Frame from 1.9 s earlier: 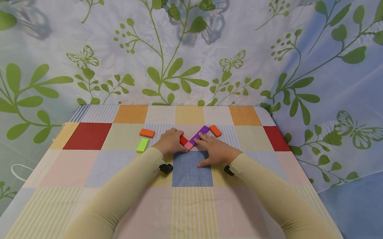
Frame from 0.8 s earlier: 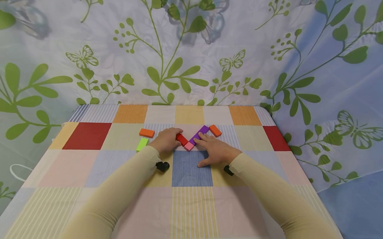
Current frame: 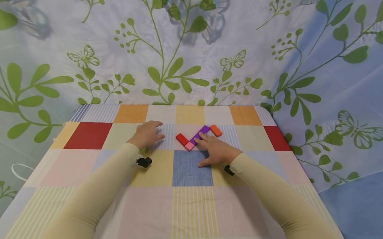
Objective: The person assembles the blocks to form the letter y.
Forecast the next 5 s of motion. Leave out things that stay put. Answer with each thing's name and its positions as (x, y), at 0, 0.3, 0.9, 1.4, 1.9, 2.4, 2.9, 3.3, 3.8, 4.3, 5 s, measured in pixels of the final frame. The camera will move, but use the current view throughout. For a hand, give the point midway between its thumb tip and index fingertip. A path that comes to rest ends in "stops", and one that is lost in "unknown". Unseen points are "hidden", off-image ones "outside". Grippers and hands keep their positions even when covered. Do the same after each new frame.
orange block: (148, 132) (148, 132) (148, 132) (148, 132) (148, 132) (152, 130) (158, 129) (161, 129) (166, 129) (170, 129) (172, 130)
left hand: (166, 130) (155, 129) (150, 132) (150, 132) (151, 132) (155, 130) (160, 129) (164, 129) (168, 128) (172, 129) (173, 129)

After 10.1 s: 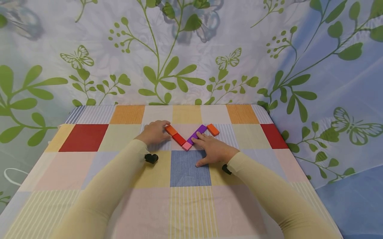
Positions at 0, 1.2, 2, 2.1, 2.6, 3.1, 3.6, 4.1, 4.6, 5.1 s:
lime green block: hidden (140, 144) (140, 145) (140, 145) (140, 146) (141, 145) (145, 147) (152, 149) (159, 151) (166, 154)
left hand: (173, 131) (147, 142) (142, 147) (142, 147) (142, 147) (142, 147) (146, 148) (154, 150) (160, 153) (168, 156)

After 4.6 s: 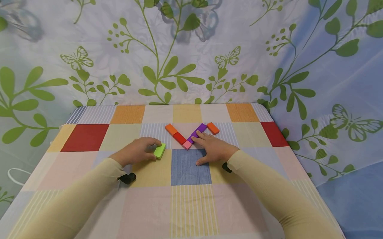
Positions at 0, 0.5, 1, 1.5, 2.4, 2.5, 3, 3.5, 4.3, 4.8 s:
lime green block: (160, 151) (167, 154) (173, 155) (178, 156) (181, 154) stops
left hand: (161, 153) (168, 155) (174, 157) (180, 157) (183, 156) stops

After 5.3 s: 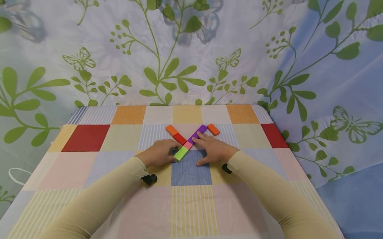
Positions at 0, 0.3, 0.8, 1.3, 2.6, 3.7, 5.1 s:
left hand: (182, 154) (179, 154) (176, 154) (180, 155) (179, 150) (171, 137) (171, 137)
right hand: (197, 152) (196, 153) (196, 152) (196, 151) (216, 131) (217, 130) (218, 137)

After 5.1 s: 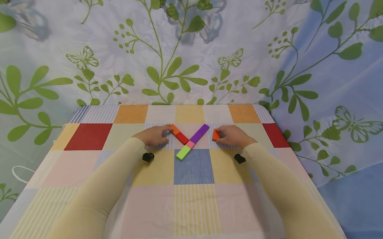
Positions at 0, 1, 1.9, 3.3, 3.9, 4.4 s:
orange block: (216, 135) (199, 146) (182, 162) (176, 166) stops
right hand: (220, 136) (202, 147) (184, 164) (179, 169) stops

